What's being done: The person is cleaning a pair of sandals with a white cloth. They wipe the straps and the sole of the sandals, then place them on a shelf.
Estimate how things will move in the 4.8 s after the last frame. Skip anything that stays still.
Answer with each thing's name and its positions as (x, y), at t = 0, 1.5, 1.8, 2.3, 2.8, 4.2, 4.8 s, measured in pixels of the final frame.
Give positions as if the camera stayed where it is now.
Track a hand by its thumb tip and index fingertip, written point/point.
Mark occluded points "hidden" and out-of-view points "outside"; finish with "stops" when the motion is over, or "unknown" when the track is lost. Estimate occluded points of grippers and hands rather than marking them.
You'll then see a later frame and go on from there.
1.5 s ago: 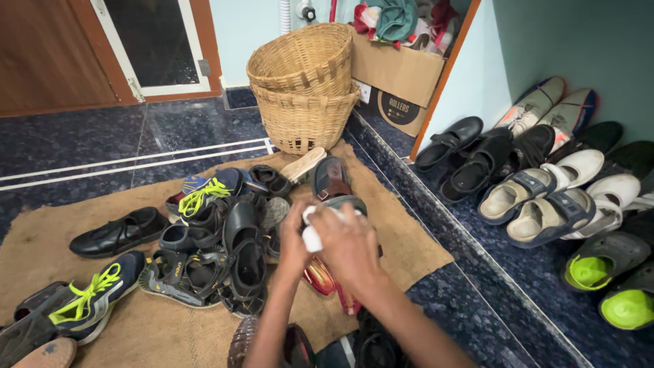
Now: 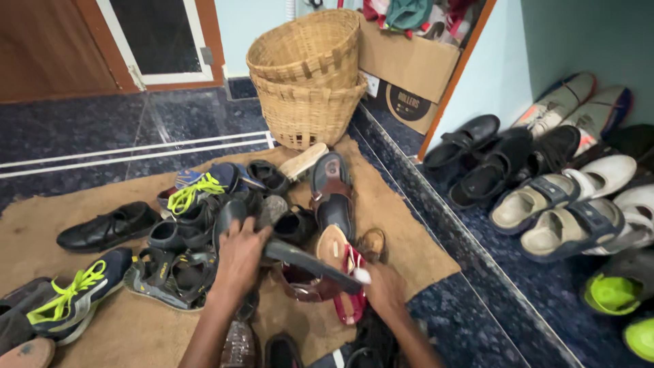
white cloth: (362, 275) (351, 268) (334, 252) (331, 246) (325, 258) (277, 256) (306, 259)
brown leather buckle sandal: (310, 269) (299, 260) (292, 252) (280, 252) (282, 254) (284, 252) (297, 233)
left hand: (256, 248)/(268, 229) (244, 256)/(256, 225) (264, 251)/(271, 225) (310, 258)/(307, 250) (304, 254)/(307, 252) (244, 260)/(259, 253) (259, 236)/(282, 223)
right hand: (367, 278)/(362, 268) (353, 270)/(352, 261) (336, 266)/(336, 240) (340, 262)/(334, 234) (335, 275)/(321, 250) (287, 267)/(276, 237) (314, 272)/(305, 246)

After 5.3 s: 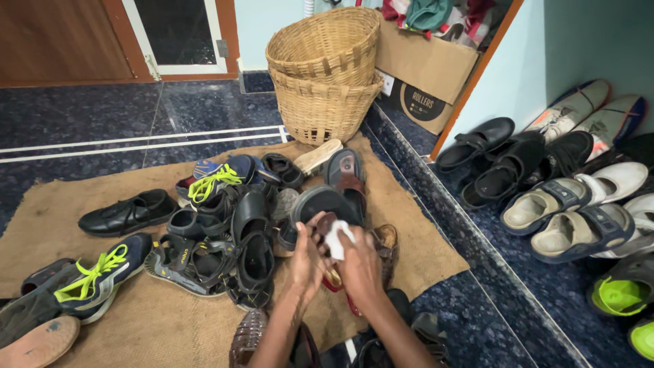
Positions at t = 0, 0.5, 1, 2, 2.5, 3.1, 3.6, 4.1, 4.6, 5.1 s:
white cloth: (338, 238) (389, 251) (363, 259) (360, 262) (344, 279) (352, 273) (343, 293) (362, 243) (399, 274) (442, 222)
brown leather buckle sandal: (325, 217) (330, 235) (321, 232) (321, 233) (322, 247) (324, 252) (325, 254) (331, 251) (335, 247) (389, 246)
red sandal with white straps: (355, 301) (355, 301) (355, 301) (355, 301) (355, 301) (355, 301) (355, 301) (355, 301) (355, 301) (387, 277)
left hand: (298, 223)/(324, 213) (334, 237)/(303, 214) (331, 237)/(294, 221) (333, 247)/(305, 224) (332, 247)/(307, 226) (330, 276)/(299, 259) (327, 270)/(325, 266) (332, 260)/(319, 251) (326, 239)/(324, 240) (381, 237)/(365, 219)
right hand: (340, 255)/(338, 232) (386, 262)/(393, 239) (368, 273)/(361, 254) (360, 260)/(368, 247) (339, 269)/(335, 264) (349, 270)/(356, 256) (348, 302)/(345, 280) (350, 270)/(346, 258) (404, 287)/(399, 263) (455, 260)/(451, 223)

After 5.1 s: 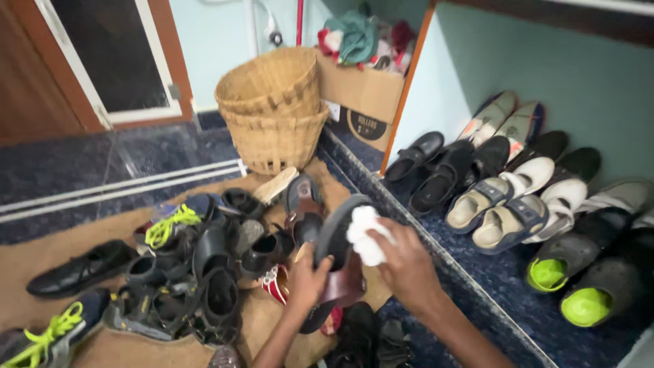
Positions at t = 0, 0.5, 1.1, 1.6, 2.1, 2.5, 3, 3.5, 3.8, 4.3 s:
white cloth: (366, 233) (442, 212) outside outside outside (639, 197) (579, 199) (491, 230) (401, 216) hidden
brown leather buckle sandal: (337, 264) (410, 242) outside (555, 182) (535, 211) (529, 226) (486, 244) (424, 208) (369, 218) (345, 220)
red sandal with white straps: (338, 292) (336, 310) stops
left hand: (329, 257)/(314, 243) (403, 227)/(380, 192) outside/(615, 70) (541, 145)/(530, 143) (525, 176)/(495, 163) (539, 197)/(499, 170) (503, 219)/(479, 194) (410, 175)/(396, 176) (358, 189)/(340, 184) (339, 211)/(321, 206)
right hand: (381, 263)/(371, 232) (434, 244)/(427, 223) outside outside (605, 184)/(606, 134) (596, 238)/(572, 217) (587, 225)/(560, 197) (462, 245)/(498, 207) (385, 245)/(401, 192) (359, 233)/(368, 204)

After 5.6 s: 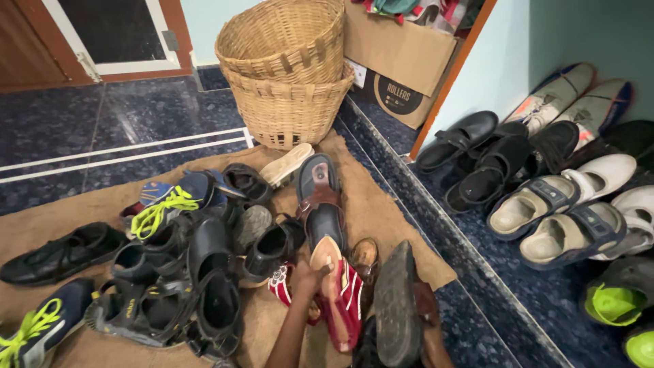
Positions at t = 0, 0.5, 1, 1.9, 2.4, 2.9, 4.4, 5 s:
white cloth: hidden hidden hidden (415, 330) (426, 319) (443, 301) outside outside
brown leather buckle sandal: (402, 304) (406, 305) (406, 304) (391, 298) (374, 268) (415, 266) outside hidden
red sandal with white straps: (338, 292) (342, 294) (340, 293) (342, 283) (339, 239) (314, 268) (364, 360) (364, 360)
left hand: (331, 265)/(308, 257) (331, 266)/(318, 264) (326, 267)/(316, 261) (345, 267)/(334, 244) (348, 229)/(343, 203) (308, 230)/(301, 220) outside unknown
right hand: (420, 297)/(409, 290) (418, 300)/(410, 290) (423, 302)/(407, 293) (408, 299)/(409, 290) (409, 267)/(398, 243) (439, 268)/(441, 245) outside outside

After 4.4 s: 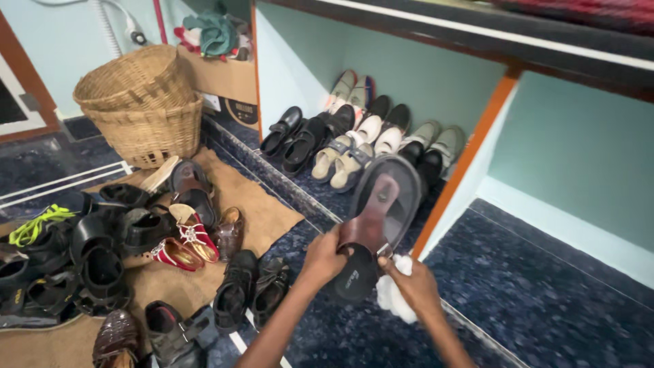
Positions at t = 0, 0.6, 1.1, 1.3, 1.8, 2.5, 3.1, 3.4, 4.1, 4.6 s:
white cloth: (393, 291) (493, 350) (525, 354) (518, 330) (528, 299) (533, 289) (538, 287) (543, 285) stops
brown leather buckle sandal: (373, 225) (571, 263) (581, 272) (575, 264) (566, 230) (571, 224) (569, 222) stops
left hand: (350, 249)/(345, 221) (501, 270)/(504, 240) (509, 316)/(509, 279) (506, 314)/(496, 275) (515, 280)/(520, 253) (521, 276)/(529, 257) (521, 276)/(530, 255) (518, 270)/(528, 252) (520, 263)/(530, 246) (516, 264)/(530, 246)
right hand: (381, 259)/(390, 265) (487, 308)/(504, 292) (527, 322)/(539, 332) (527, 304)/(546, 314) (538, 277)/(550, 291) (547, 269)/(556, 282) (553, 266)/(559, 279) (566, 270)/(573, 274) stops

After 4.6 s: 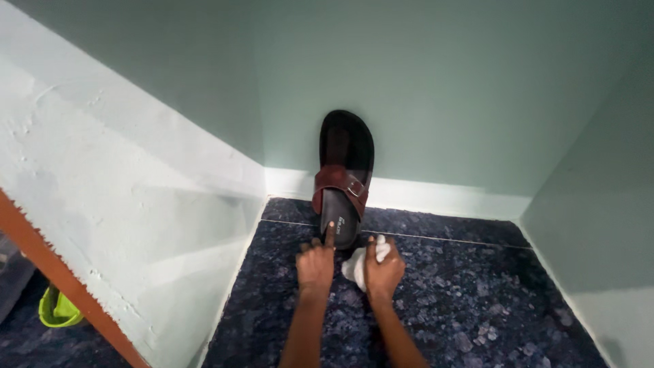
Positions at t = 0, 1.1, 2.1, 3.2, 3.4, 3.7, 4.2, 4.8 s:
white cloth: (361, 265) (338, 311) outside outside outside outside outside outside
left hand: (327, 250)/(330, 222) (310, 329)/(308, 316) outside/(7, 353) unknown
right hand: (372, 238)/(381, 237) (343, 315)/(345, 305) (98, 335)/(96, 325) outside outside outside outside outside

